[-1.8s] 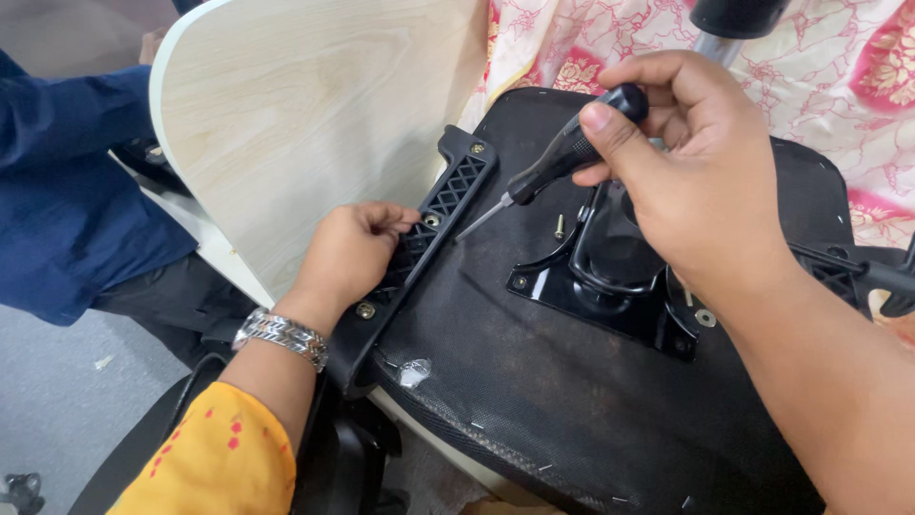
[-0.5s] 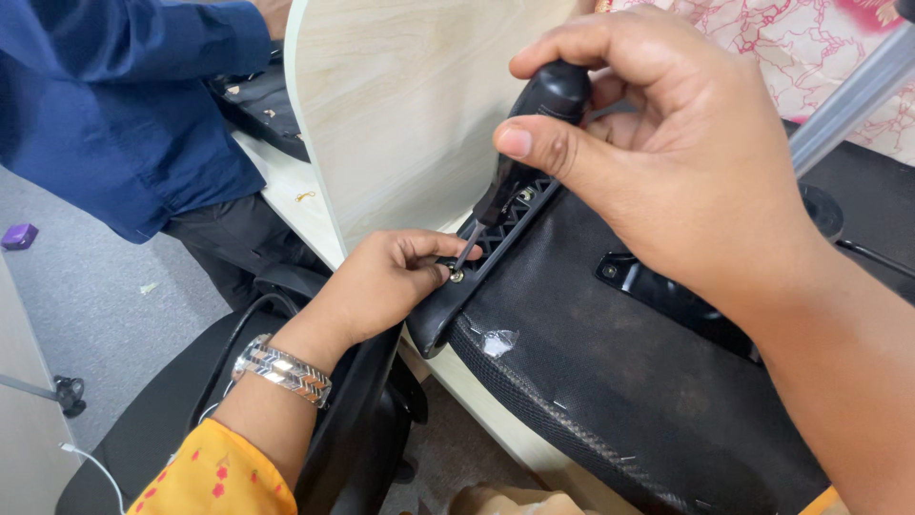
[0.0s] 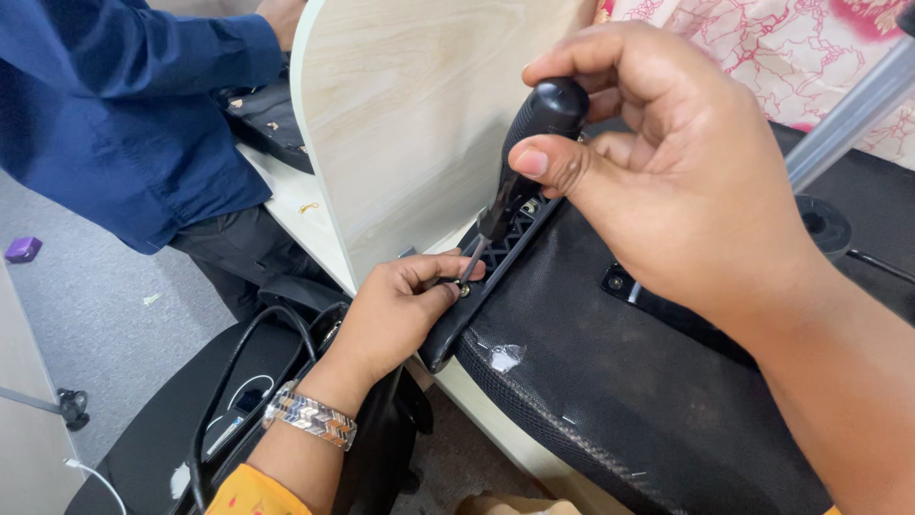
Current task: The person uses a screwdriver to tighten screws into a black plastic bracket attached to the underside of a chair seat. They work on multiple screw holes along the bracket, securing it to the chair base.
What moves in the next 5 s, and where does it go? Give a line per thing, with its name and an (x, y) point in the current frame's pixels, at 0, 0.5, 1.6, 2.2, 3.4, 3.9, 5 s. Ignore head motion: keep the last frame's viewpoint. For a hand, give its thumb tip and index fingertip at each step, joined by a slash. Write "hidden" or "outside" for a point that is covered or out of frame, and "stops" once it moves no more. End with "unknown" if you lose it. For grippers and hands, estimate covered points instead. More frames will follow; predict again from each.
black-handled screwdriver: (520, 175) (547, 188) (534, 227) (577, 289) (568, 323) (548, 265) (611, 228)
left hand: (455, 292)/(477, 272) (471, 297)/(479, 279) (469, 307)/(476, 295) (494, 315)/(480, 286) (477, 314)/(455, 254) (481, 308)/(466, 262) (498, 315)/(485, 243)
right hand: (518, 157)/(530, 80) (569, 173)/(568, 108) (523, 241)/(532, 154) (554, 311)/(588, 234) (544, 325)/(580, 257) (522, 265)/(584, 199) (615, 196)/(661, 161)

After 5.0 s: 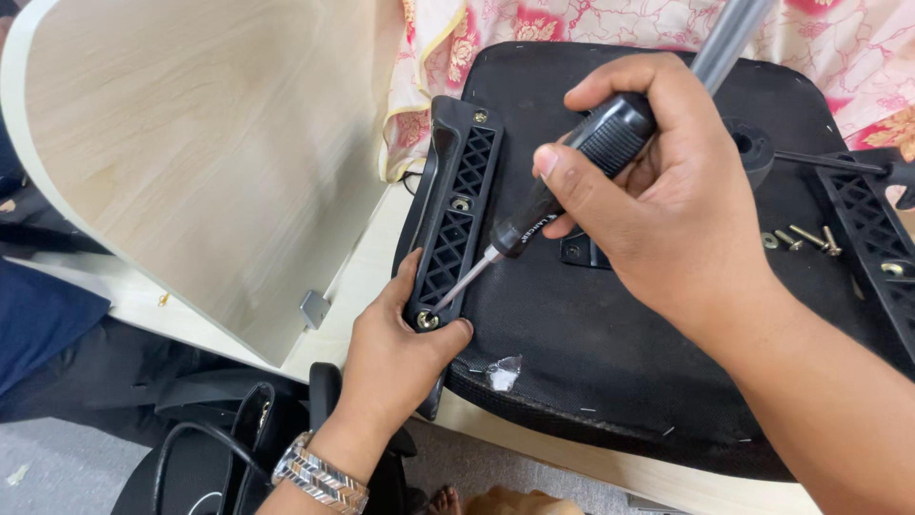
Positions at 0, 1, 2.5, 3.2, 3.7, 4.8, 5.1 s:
black-handled screwdriver: (555, 196) (547, 200) (527, 223) (514, 217) (508, 219) (521, 207) (519, 215)
brass-coloured screw: (427, 319) (427, 319) (450, 319) (456, 312) (455, 314) hidden hidden
left hand: (462, 327)/(416, 256) (465, 332)/(441, 258) (455, 316)/(461, 296) (450, 314)/(459, 296) (425, 318)/(436, 272) (458, 323)/(449, 317) (458, 322)/(451, 318)
right hand: (548, 160)/(580, 108) (535, 168)/(571, 97) (504, 201)/(532, 146) (471, 204)/(511, 130) (481, 224)/(502, 147) (481, 227)/(505, 164) (476, 232)/(498, 151)

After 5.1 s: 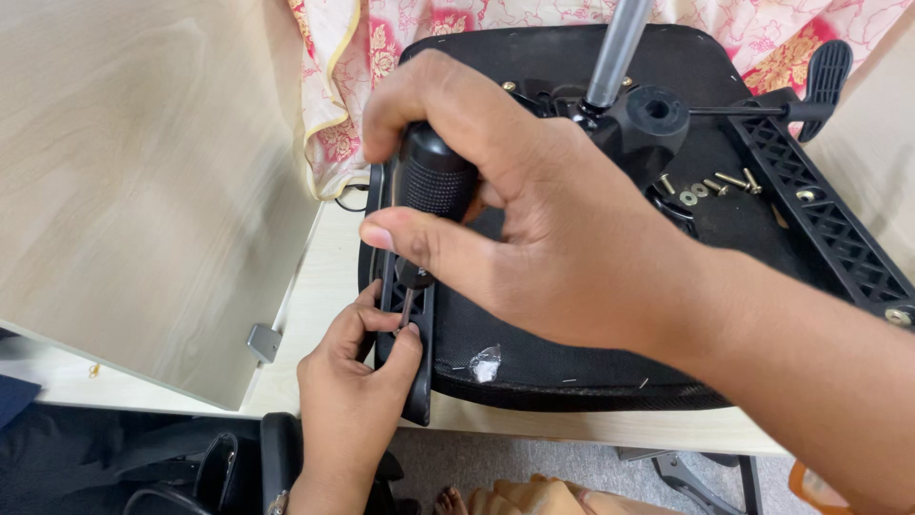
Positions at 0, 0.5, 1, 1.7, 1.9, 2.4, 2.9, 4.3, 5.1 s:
black-handled screwdriver: (427, 217) (404, 206) (404, 225) (418, 234) (418, 212) (420, 207) (412, 213) stops
left hand: (408, 330)/(400, 328) (403, 328)/(389, 331) (410, 325)/(396, 330) (411, 321)/(392, 331) (409, 322)/(392, 330) (408, 326)/(391, 334) (409, 324)/(395, 332) (433, 342)/(364, 292) (444, 342)/(361, 278)
right hand: (388, 243)/(391, 156) (342, 255)/(342, 90) (375, 285)/(308, 160) (415, 251)/(350, 185) (399, 236)/(356, 150) (410, 236)/(371, 136) (419, 229)/(365, 140) (397, 219)/(361, 133) (415, 220)/(391, 125)

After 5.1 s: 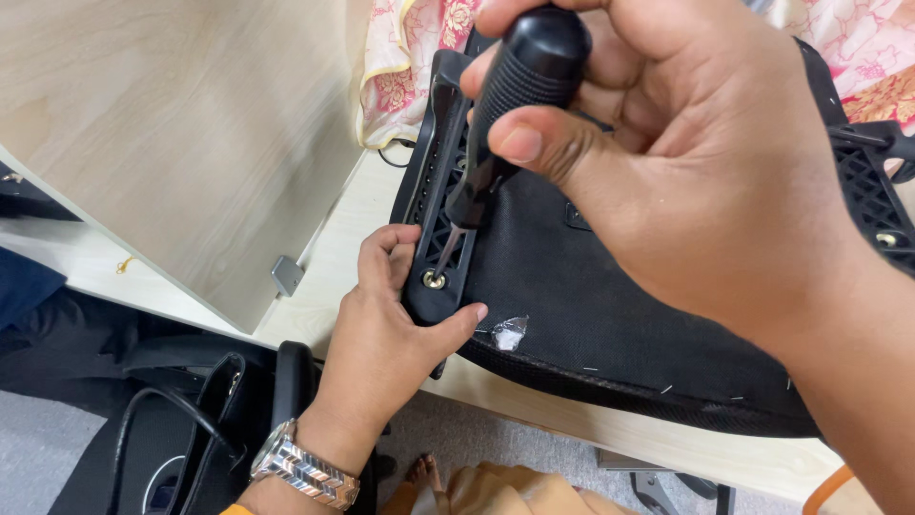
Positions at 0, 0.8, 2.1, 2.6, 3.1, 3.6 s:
black-handled screwdriver: (497, 136) (506, 141) (484, 144) (494, 153) (488, 165) (497, 144)
left hand: (480, 301)/(414, 221) (464, 284)/(428, 258) (453, 274)/(433, 280) (452, 270)/(429, 276) stops
right hand: (502, 144)/(502, 40) (501, 118)/(478, 47) (481, 155)/(444, 78) (492, 160)/(443, 88) (478, 148)/(476, 121) (477, 156)/(454, 112)

